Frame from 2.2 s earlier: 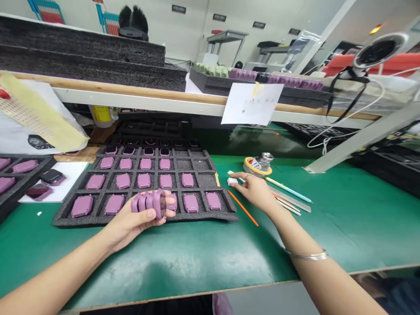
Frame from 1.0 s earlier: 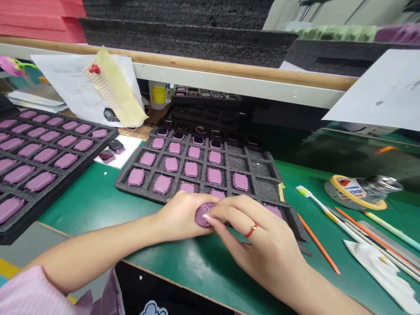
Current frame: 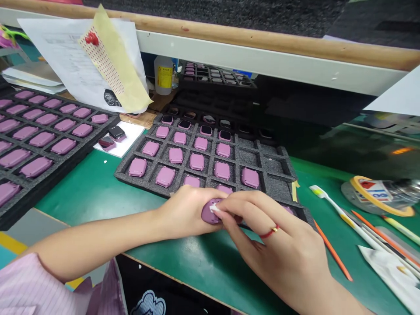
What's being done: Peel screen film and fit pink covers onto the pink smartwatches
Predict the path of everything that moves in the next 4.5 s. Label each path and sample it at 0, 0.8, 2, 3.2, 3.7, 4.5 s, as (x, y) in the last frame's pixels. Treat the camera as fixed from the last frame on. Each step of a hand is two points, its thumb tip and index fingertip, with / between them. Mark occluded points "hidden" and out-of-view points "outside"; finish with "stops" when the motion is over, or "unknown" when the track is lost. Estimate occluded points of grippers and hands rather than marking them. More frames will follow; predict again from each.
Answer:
small white wipe: (215, 208) (215, 213) (228, 219) (250, 203) (235, 214) (353, 199)
right hand: (225, 212)/(218, 214) (225, 211)/(215, 216) (228, 213)/(222, 219) (248, 197)/(247, 202) (237, 209)/(232, 219) (334, 195)/(362, 197)

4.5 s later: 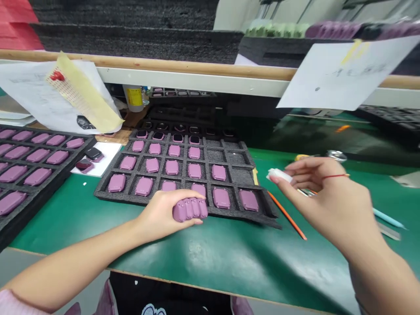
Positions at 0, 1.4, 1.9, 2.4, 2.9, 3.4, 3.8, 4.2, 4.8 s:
small white wipe: (280, 176) (279, 195) stops
white and yellow toothbrush: hidden (210, 201) (223, 194) (231, 184) (237, 179) (297, 192) stops
left hand: (200, 221)/(202, 199) (203, 230)/(203, 184) (203, 230)/(205, 183) (203, 229)/(206, 184) (203, 229)/(206, 183) (203, 240)/(206, 192) (198, 229)/(205, 198) (203, 226)/(203, 196) (198, 221)/(203, 194)
right hand: (270, 175)/(287, 173) (216, 194)/(214, 188) (221, 185)/(223, 191) (225, 182)/(228, 189) (230, 177)/(234, 184) (287, 169)/(310, 179) (170, 221)/(165, 189) (177, 192)/(168, 199) (192, 172)/(172, 181)

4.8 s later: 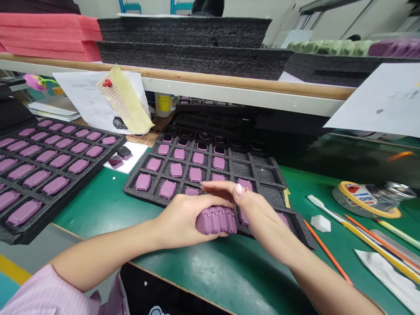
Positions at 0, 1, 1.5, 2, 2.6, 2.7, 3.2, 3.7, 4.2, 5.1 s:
stack of pink smartwatches: (217, 220) (217, 214) (214, 214) (216, 213) (220, 216) (224, 208) (228, 212) (226, 212) (221, 212) (212, 214)
left hand: (225, 234)/(233, 206) (229, 240)/(242, 207) (226, 227)/(238, 219) (228, 228)/(237, 219) (212, 195)/(229, 207) (203, 186)/(217, 178) (211, 187)/(230, 205) (227, 209)/(216, 215) (225, 213)/(218, 209) (238, 242)/(232, 206)
right hand: (230, 183)/(202, 188) (225, 228)/(200, 179) (221, 230)/(200, 176) (222, 228)/(199, 177) (205, 231)/(205, 171) (202, 222)/(219, 161) (203, 224)/(234, 159) (202, 225)/(228, 160) (204, 218)/(224, 165) (200, 251)/(220, 180)

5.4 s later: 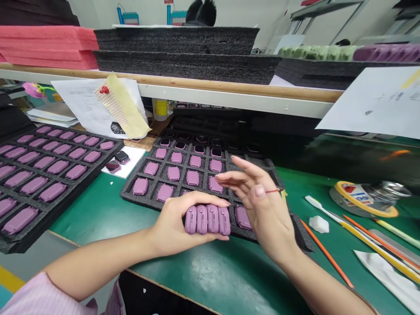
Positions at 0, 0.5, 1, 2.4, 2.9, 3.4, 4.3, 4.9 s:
stack of pink smartwatches: (207, 220) (209, 224) (215, 216) (190, 215) (190, 215) (190, 215) (188, 209) (189, 214)
pink smartwatch: hidden hidden hidden (211, 218) (211, 217) (214, 211) (237, 166) (237, 169)
left hand: (229, 243)/(225, 208) (227, 235)/(228, 210) (234, 258)/(210, 175) (196, 200)/(222, 200) (197, 200)/(218, 200) (200, 190)/(217, 207) (204, 189)/(213, 197) (201, 184)/(213, 210)
right hand: (255, 183)/(235, 159) (217, 215)/(198, 181) (196, 224)/(218, 162) (215, 228)/(223, 186) (240, 250)/(211, 239) (203, 229)/(209, 194) (234, 166)/(234, 162) (204, 221)/(209, 220)

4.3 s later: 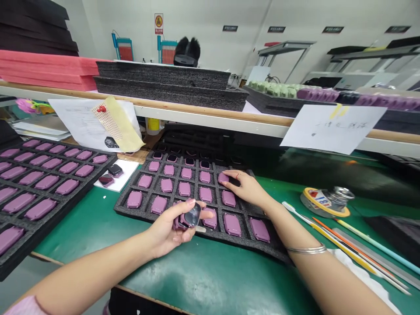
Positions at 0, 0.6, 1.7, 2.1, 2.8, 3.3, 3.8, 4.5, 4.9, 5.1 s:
stack of pink smartwatches: (182, 219) (183, 223) (183, 226) (185, 227) (191, 221) (187, 227) stops
pink smartwatch: (192, 215) (196, 217) (198, 222) (200, 228) (216, 204) (246, 185) stops
left hand: (196, 199)/(204, 207) (193, 194)/(204, 218) (192, 196)/(209, 219) (199, 205)/(208, 226) (211, 217)/(206, 221) (202, 201)/(213, 221) (193, 195)/(207, 220) (194, 198)/(218, 217) (195, 199)/(215, 220) (195, 199)/(209, 223)
right hand: (221, 177)/(221, 174) (197, 228)/(201, 227) (224, 250)/(199, 240) (193, 241)/(194, 210) (215, 207)/(212, 191) (239, 181)/(232, 177) (203, 224)/(204, 227) (236, 194)/(237, 191) (229, 257)/(202, 247) (207, 242)/(195, 231)

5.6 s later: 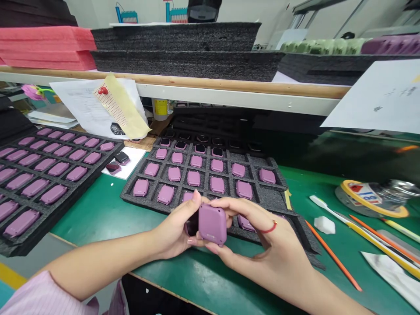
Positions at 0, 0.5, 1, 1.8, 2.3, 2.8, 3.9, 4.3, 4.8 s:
pink smartwatch: (213, 224) (221, 190) (259, 157) (258, 160) (258, 160) (258, 160) (258, 160) hidden hidden
pink smartwatch: hidden (197, 226) (203, 219) (213, 217) (213, 218) (212, 219) (208, 221) (235, 153) hidden
left hand: (204, 190)/(218, 218) (218, 199)/(218, 217) (211, 189)/(217, 219) (209, 189)/(230, 214) (211, 189)/(234, 211) (208, 188)/(228, 216) (208, 188)/(217, 214) (216, 195)/(213, 218) (219, 227)/(216, 230)
right hand: (211, 235)/(208, 202) (219, 193)/(217, 176) (259, 150)/(254, 150) (247, 192)/(248, 202) (254, 193)/(256, 190) (232, 245)/(213, 237) (207, 235)/(205, 202) (230, 160)/(231, 152) (210, 150)/(210, 147)

